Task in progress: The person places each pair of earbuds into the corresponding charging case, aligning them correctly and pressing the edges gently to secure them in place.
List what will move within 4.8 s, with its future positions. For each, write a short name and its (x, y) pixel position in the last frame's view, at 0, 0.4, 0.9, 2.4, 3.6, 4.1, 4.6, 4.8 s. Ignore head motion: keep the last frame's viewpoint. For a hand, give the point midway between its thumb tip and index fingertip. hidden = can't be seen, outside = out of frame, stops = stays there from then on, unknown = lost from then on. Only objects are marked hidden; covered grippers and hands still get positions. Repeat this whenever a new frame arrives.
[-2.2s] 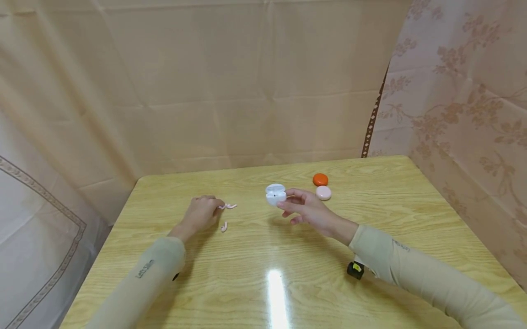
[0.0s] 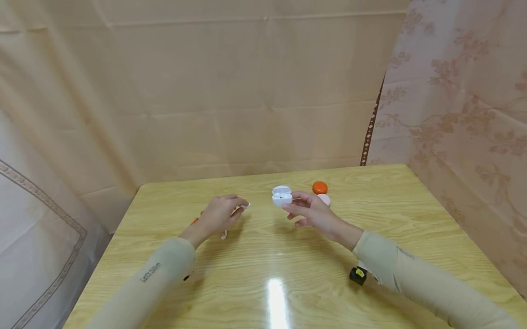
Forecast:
white earbud: (247, 205) (247, 203) (254, 201) (270, 196) hidden hidden hidden hidden
left hand: (247, 208) (247, 206) (254, 204) (268, 199) (273, 200) stops

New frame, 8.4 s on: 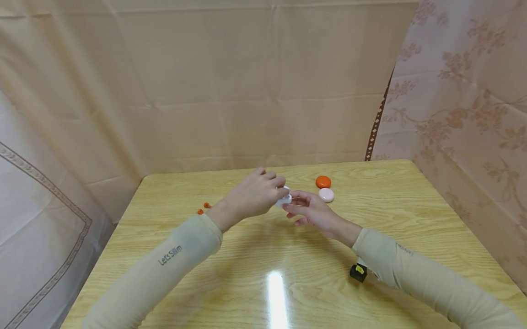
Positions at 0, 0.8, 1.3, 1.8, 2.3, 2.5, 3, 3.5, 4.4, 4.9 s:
left hand: (281, 195) (282, 197) (283, 197) (282, 199) (276, 199) (273, 199) (277, 205) stops

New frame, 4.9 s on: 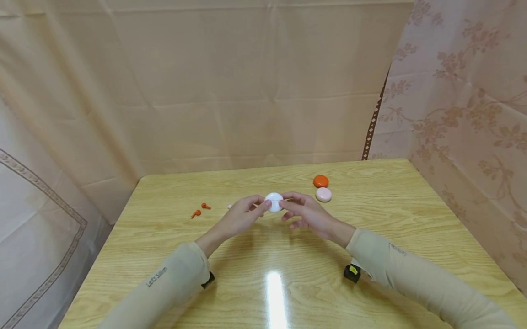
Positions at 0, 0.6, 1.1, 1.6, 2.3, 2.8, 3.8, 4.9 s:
white earbud charging case: (274, 202) (265, 191) (259, 186) (251, 188) stops
left hand: (272, 205) (261, 192) (255, 187) (249, 188) (249, 187) (247, 185) (248, 183) (274, 187)
right hand: (279, 201) (270, 190) (262, 185) (256, 186) (255, 183) (255, 183) (257, 182) (297, 188)

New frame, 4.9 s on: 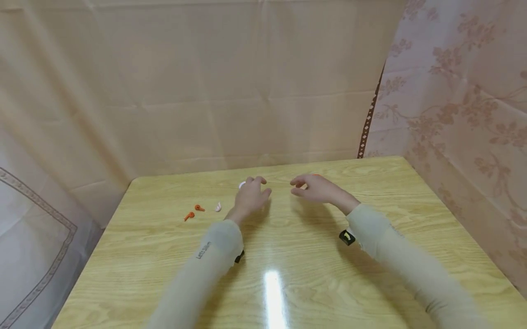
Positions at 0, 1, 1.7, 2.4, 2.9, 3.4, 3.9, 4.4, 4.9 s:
pink earbud charging case: hidden (317, 194) (313, 198) (313, 199) (312, 200) (311, 200) (310, 201) (304, 204) (295, 205)
left hand: (269, 186) (313, 200) (309, 200) (309, 203) (308, 203) (309, 203) (307, 205) (302, 207) (295, 207)
right hand: (291, 187) (319, 193) (315, 197) (317, 199) (314, 199) (314, 200) (314, 200) (308, 203) (300, 206)

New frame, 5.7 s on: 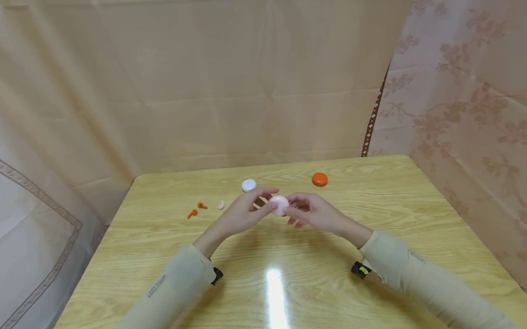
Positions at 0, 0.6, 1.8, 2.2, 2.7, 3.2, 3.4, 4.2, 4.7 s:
left hand: (279, 199) (275, 203) (276, 210) (276, 209) (277, 206) (275, 203) (274, 201) (273, 198) (271, 196)

